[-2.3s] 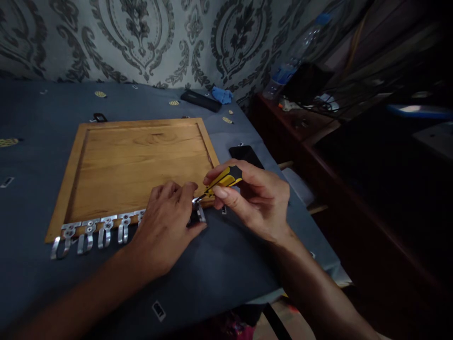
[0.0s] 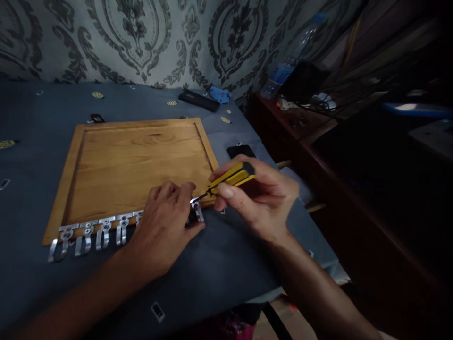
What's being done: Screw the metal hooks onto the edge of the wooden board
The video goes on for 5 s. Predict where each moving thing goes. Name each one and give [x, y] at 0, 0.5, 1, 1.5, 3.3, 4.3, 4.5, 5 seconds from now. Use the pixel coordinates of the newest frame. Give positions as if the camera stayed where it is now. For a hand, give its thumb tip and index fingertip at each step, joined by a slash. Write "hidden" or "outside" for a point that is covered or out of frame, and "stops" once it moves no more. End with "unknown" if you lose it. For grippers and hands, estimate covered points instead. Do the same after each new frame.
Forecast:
yellow and black screwdriver: [225, 180] [225, 178] [218, 180] [229, 174] [243, 171] [266, 237] [257, 219] [248, 186]
left hand: [196, 218]/[197, 196] [195, 218]/[197, 194] [195, 218]/[198, 197] [196, 218]/[197, 194] [112, 316]/[121, 305] [158, 256]/[158, 232] [191, 234]/[189, 204] [201, 226]/[199, 195]
right hand: [214, 185]/[217, 183] [215, 181]/[219, 182] [206, 188]/[205, 184] [224, 176]/[217, 167] [248, 159]/[242, 163] [270, 236]/[258, 230] [259, 217]/[250, 216] [249, 183]/[240, 180]

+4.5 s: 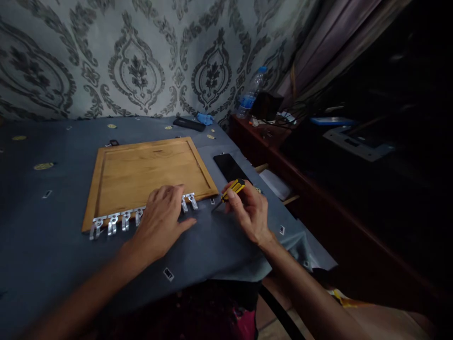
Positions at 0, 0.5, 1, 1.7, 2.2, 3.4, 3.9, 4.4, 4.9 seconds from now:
yellow and black screwdriver: [229, 193] [219, 171] [214, 171] [212, 171] [204, 171] stops
left hand: [190, 216]/[187, 193] [198, 213]/[194, 188] [195, 209]/[193, 188] stops
right hand: [229, 190]/[226, 193] [219, 169]/[215, 169] [212, 170]/[209, 171] [209, 172]/[206, 171] [197, 173]/[200, 175] [192, 177]/[194, 174] [188, 180]/[196, 178] [195, 175]/[195, 174] [190, 178]/[200, 179]

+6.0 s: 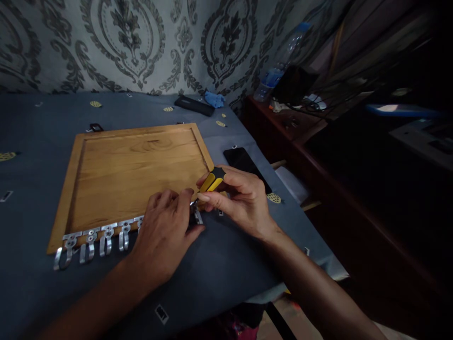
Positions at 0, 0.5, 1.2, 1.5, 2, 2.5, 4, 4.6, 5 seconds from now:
yellow and black screwdriver: [210, 184] [217, 183] [218, 181] [217, 182] [211, 183] [240, 171] [230, 181] [224, 183] [211, 187]
right hand: [195, 196]/[199, 193] [205, 189]/[203, 188] [208, 186]/[203, 182] [208, 187]/[203, 183] [201, 193]/[200, 197] [235, 172]/[226, 163] [224, 181]/[216, 174] [218, 185]/[211, 177] [197, 195]/[205, 196]

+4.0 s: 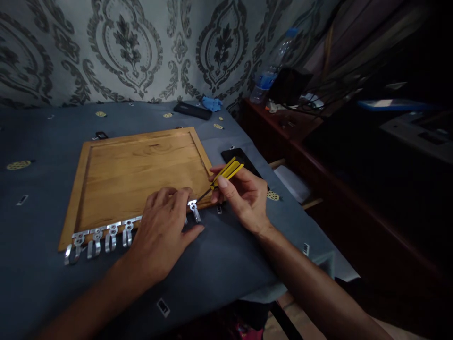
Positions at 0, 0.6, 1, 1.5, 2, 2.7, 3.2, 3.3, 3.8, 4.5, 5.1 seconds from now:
yellow and black screwdriver: [222, 178] [217, 180] [206, 184] [214, 179] [214, 180] [204, 180] [201, 180] [201, 180] [196, 181] [202, 175] [206, 177]
right hand: [217, 177]/[210, 172] [211, 181]/[205, 175] [193, 191]/[201, 193] [200, 182]/[209, 184] [204, 182]/[207, 184] [194, 189]/[198, 193] [189, 190]/[196, 190] [188, 191]/[196, 190] [187, 192]/[188, 183] [191, 186]/[204, 176] [193, 189]/[205, 184]

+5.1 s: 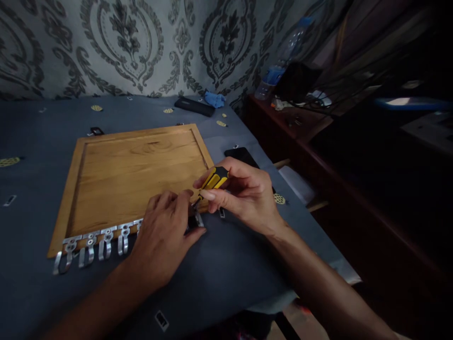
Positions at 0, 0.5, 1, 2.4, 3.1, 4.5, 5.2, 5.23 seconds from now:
yellow and black screwdriver: [212, 183] [209, 185] [211, 185] [213, 186] [214, 188] [232, 177] [217, 184] [216, 183]
right hand: [198, 197]/[211, 190] [196, 199]/[200, 187] [197, 196]/[200, 189] [202, 199]/[202, 190] [198, 204]/[208, 195] [227, 175]/[221, 168] [208, 186]/[207, 182] [208, 186]/[207, 182]

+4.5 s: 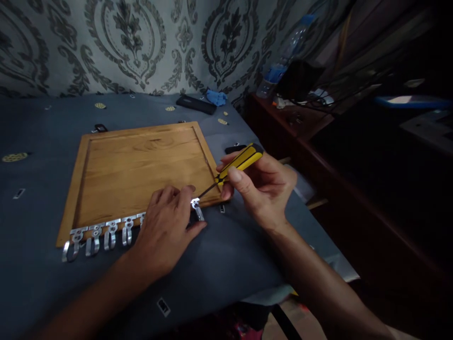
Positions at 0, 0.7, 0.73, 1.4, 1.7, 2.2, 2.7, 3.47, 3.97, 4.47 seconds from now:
yellow and black screwdriver: [232, 170] [218, 177] [217, 177] [215, 182] [234, 173] [218, 181] [215, 181] [234, 165] [226, 162] [224, 162]
right hand: [227, 168]/[222, 162] [210, 179]/[208, 176] [209, 179]/[208, 176] [197, 193]/[209, 191] [218, 179]/[225, 180] [204, 186]/[215, 188] [205, 187]/[208, 191] [228, 163]/[228, 164] [231, 149]/[229, 153] [226, 150]/[229, 153]

